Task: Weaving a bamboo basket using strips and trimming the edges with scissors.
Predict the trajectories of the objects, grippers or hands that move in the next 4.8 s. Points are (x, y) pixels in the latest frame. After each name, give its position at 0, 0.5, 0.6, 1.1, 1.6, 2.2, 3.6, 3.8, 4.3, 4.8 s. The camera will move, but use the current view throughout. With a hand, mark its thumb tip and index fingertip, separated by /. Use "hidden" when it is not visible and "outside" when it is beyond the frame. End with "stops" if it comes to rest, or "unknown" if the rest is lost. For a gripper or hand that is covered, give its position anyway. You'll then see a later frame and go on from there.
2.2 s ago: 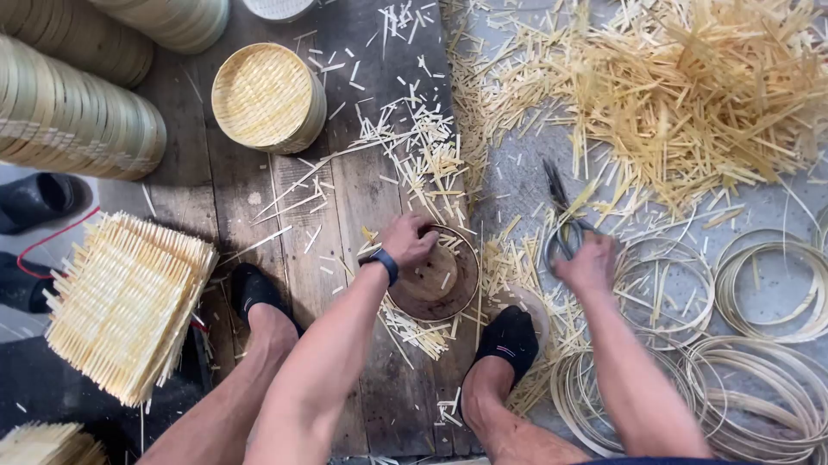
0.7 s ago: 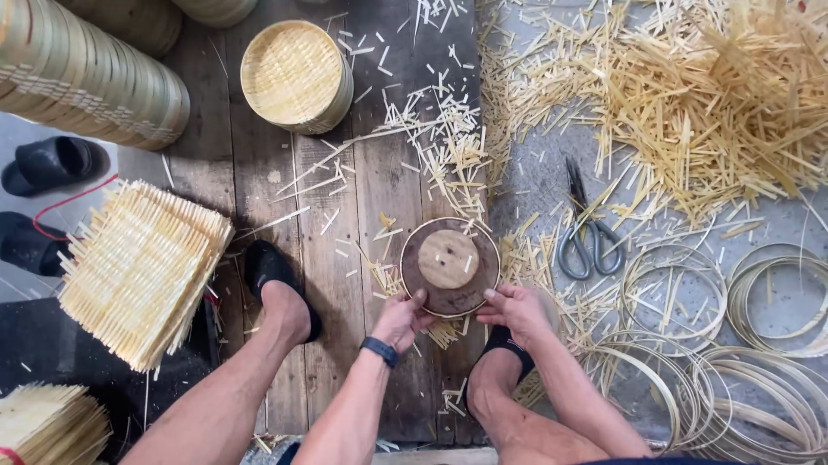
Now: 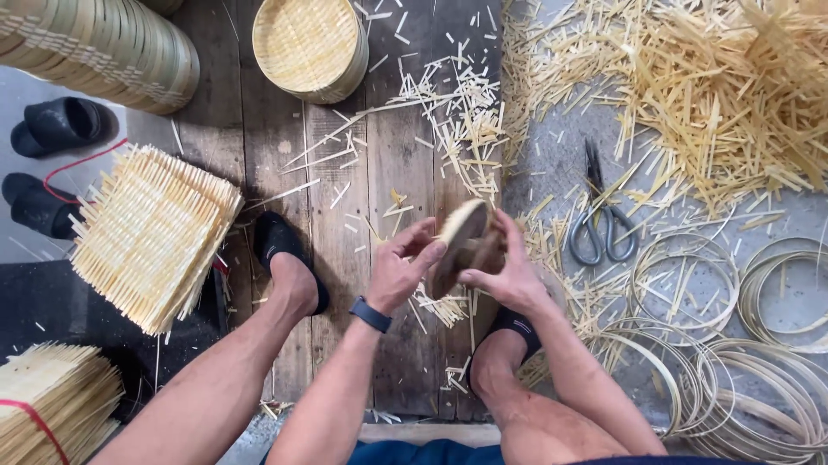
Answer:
round dark wooden mold: (467, 253) (488, 236) (488, 235) (482, 243) (484, 242) (437, 239) stops
round woven bamboo tray: (458, 235) (483, 220) (487, 219) (373, 222) (396, 227) (434, 226) (300, 25) stops
woven bamboo mat (tray body): (155, 236) (155, 236) (155, 236) (155, 236) (155, 236) (155, 236) (155, 236) (155, 236) (150, 230) (175, 238)
left hand: (436, 246)/(430, 224) (461, 229)/(463, 213) (470, 225)/(471, 210) (315, 189)/(323, 221) (340, 181)/(364, 196) (474, 273)/(469, 235) (288, 131)/(256, 83) (230, 251)/(164, 196) (201, 278)/(172, 247) (134, 230)/(132, 223)
right hand: (461, 282)/(502, 210) (482, 243)/(470, 254) (489, 239)/(473, 256) (515, 267)/(496, 234) (519, 260)/(516, 259) (497, 279)/(497, 274) (497, 278)/(498, 272) (490, 283)/(493, 278) stops

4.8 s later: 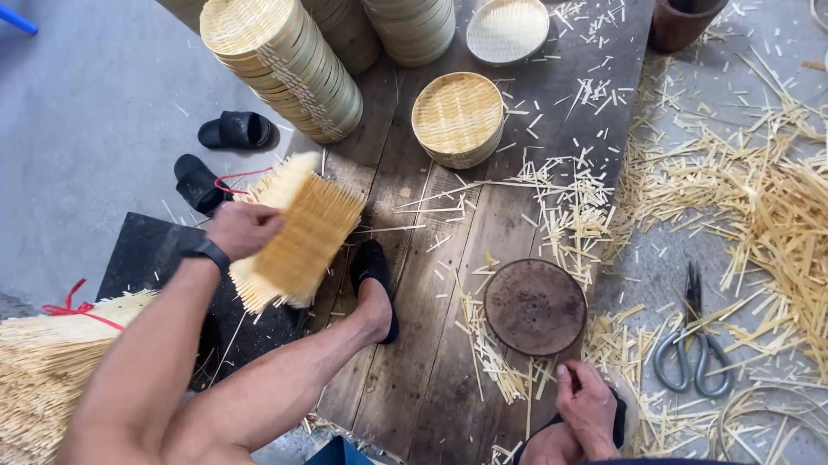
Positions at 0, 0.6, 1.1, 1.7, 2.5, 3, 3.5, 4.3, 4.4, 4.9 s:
woven bamboo mat (tray body): (305, 238) (268, 166) (539, 311) (540, 303) (563, 301) stops
square woven bamboo mat: (265, 245) (318, 236) (343, 237) stops
thin bamboo hoop: (790, 439) (790, 439) (790, 439) (790, 439) outside (646, 393) (630, 449) (587, 315) (585, 318) (590, 295)
left hand: (283, 221)/(281, 216) (265, 194)/(268, 189) (504, 362)/(530, 342) (492, 289)/(488, 279) (561, 277)/(561, 262) (616, 312)/(626, 320) (587, 268)/(579, 338) (538, 223)/(539, 247) (550, 226)/(535, 246) (532, 226)/(527, 249)
right hand: (561, 369)/(565, 365) (569, 374)/(572, 372) (616, 332)/(590, 321) (592, 321)/(604, 315) outside (680, 374)/(715, 337) (596, 353)/(600, 339) (710, 283)/(676, 304) (696, 283)/(674, 314) (716, 283)/(699, 317)

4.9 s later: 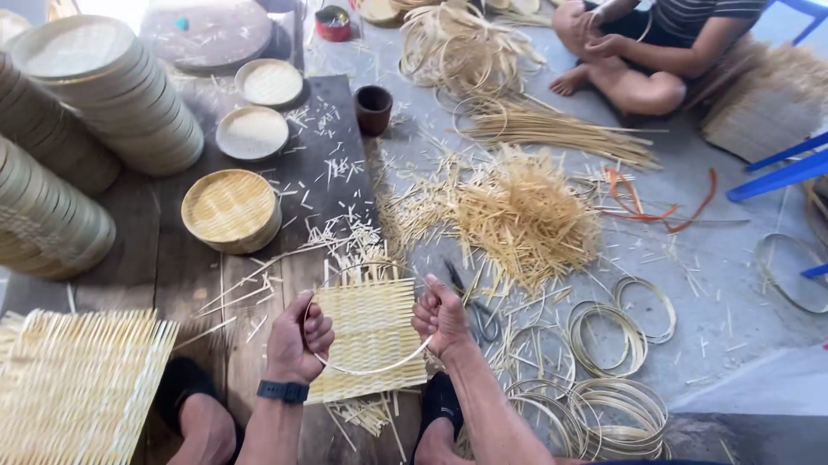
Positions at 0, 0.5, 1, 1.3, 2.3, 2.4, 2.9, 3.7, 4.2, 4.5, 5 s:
woven bamboo mat (tray body): (366, 338) (366, 338) (366, 338) (366, 338) (366, 338) (366, 338) (354, 331) (364, 345) (355, 351) (351, 352) (352, 365)
thin bamboo hoop: (370, 323) (368, 334) (363, 352) (359, 351) (364, 355) (363, 356) (363, 349) (369, 374) (360, 373) (359, 369) (357, 377)
left hand: (306, 293)/(310, 313) (315, 318)/(315, 314) (320, 353)/(312, 350) (316, 359)/(310, 354) (325, 359)/(319, 361) (324, 362)/(315, 363) (337, 328)/(332, 323) (341, 311)/(339, 310) (350, 338)/(351, 335) (348, 327)/(348, 336) (344, 324)/(344, 332)
right hand: (433, 276)/(436, 301) (407, 309)/(410, 309) (402, 336)/(408, 337) (396, 337)/(402, 332) (399, 339)/(405, 334) (401, 338)/(406, 333) (351, 402)/(350, 342) (330, 395)/(328, 353) (353, 368)/(348, 354) (363, 327)/(365, 329) (367, 323)/(375, 341)

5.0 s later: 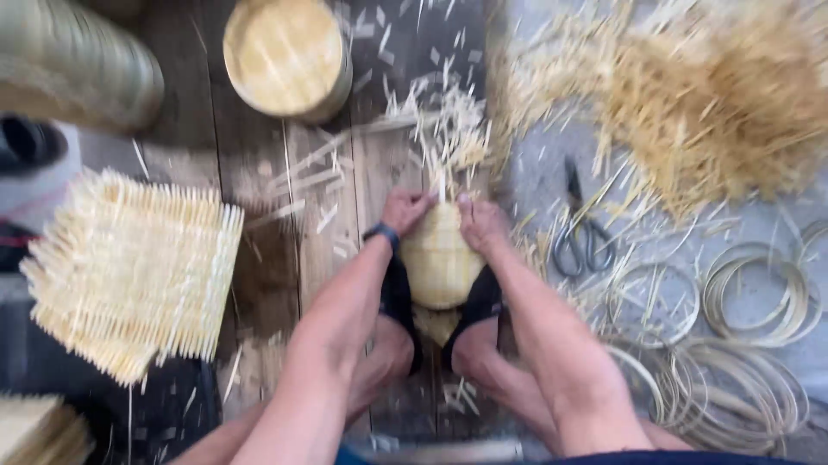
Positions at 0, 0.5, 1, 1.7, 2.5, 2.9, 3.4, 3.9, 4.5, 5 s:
large metal scissors: (578, 229) (578, 229) (582, 209) (550, 250) (546, 233) (545, 229) (539, 230) (550, 235) (532, 231) (528, 232)
round dark wooden mold: hidden (454, 231) (448, 225) (471, 241) (473, 242) (474, 235) (471, 239) (474, 242) stops
woven bamboo mat (tray body): (441, 253) (465, 225) (459, 220) (475, 241) (473, 244) (471, 235) (469, 239) (475, 242) stops
left hand: (435, 195)/(432, 199) (450, 250)/(447, 224) (489, 226)/(428, 198) (496, 265)/(459, 212) (463, 277)/(483, 219) (482, 267)/(490, 224) (489, 264)/(472, 221) (484, 272)/(487, 240) (491, 265)/(453, 214) (491, 276)/(476, 217)
right hand: (462, 197)/(466, 217) (657, 223)/(663, 231) (577, 247)/(594, 230) (554, 266)/(571, 244) (558, 236)/(572, 231) (563, 236)/(571, 231) (558, 237)/(567, 231) (557, 235)/(571, 228) (532, 238)/(555, 215) (541, 238)/(543, 215)

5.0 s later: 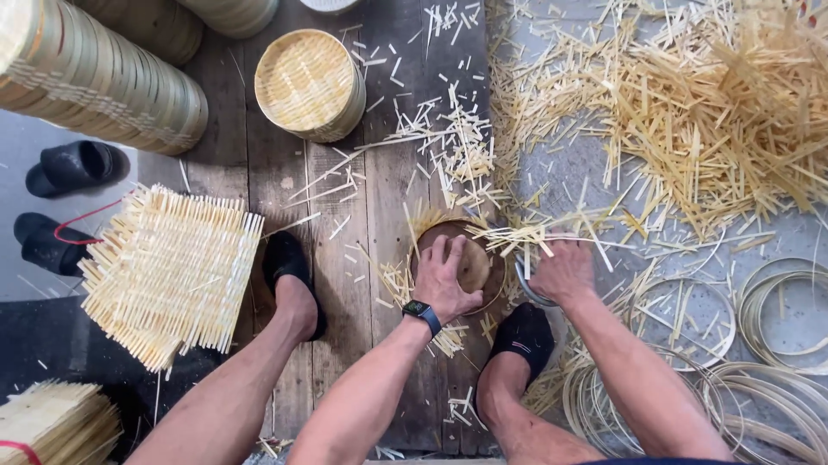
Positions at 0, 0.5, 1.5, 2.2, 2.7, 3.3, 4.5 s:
large metal scissors: (523, 253) (527, 255) (536, 255) (587, 234) (609, 256) stops
round dark wooden mold: (459, 265) (457, 265) (456, 263) (460, 269) (461, 287) (458, 284) (486, 273)
woven bamboo mat (tray body): (459, 265) (458, 266) (457, 263) (461, 269) (464, 286) (460, 283) (475, 265)
left hand: (476, 294)/(461, 235) (459, 305)/(477, 247) (466, 304)/(472, 242) (474, 299)/(479, 242) (487, 256)/(482, 246) (426, 259)/(423, 251) (457, 286)/(454, 270)
right hand: (539, 261)/(542, 238) (545, 255)/(551, 240) (562, 262)/(569, 258) (599, 258)/(615, 255) (501, 279)/(504, 277) (502, 291)/(507, 284) (474, 302)/(504, 254)

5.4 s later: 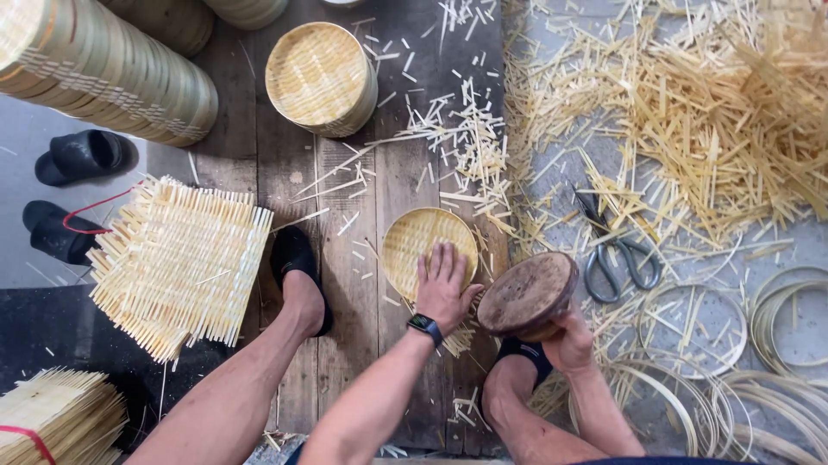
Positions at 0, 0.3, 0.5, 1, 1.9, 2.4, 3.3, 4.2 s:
round dark wooden mold: (527, 294) (518, 313) (517, 315) (513, 313) (460, 274) hidden hidden hidden
woven bamboo mat (tray body): (428, 252) (440, 188) (341, 81) (315, 68) (322, 72) stops
square woven bamboo mat: (197, 264) (197, 264) (197, 264) (197, 264) (190, 261) (448, 280) (451, 257) (444, 284)
thin bamboo hoop: (692, 331) (692, 331) (692, 331) (692, 331) (692, 331) (692, 331) (695, 339) (506, 273)
left hand: (485, 288)/(461, 247) (406, 234)/(427, 224) (340, 146)/(350, 129) (324, 126)/(331, 107) (244, 269)/(226, 247) (452, 332)/(474, 303) (406, 262)/(400, 254) (438, 177)/(472, 202)
right hand: (558, 313)/(544, 280) (552, 330)/(534, 299) (548, 332)/(537, 301) (543, 328)/(534, 291) (511, 308)/(503, 300) (533, 270)/(500, 270) (635, 319)/(659, 310) (576, 337)/(542, 327)

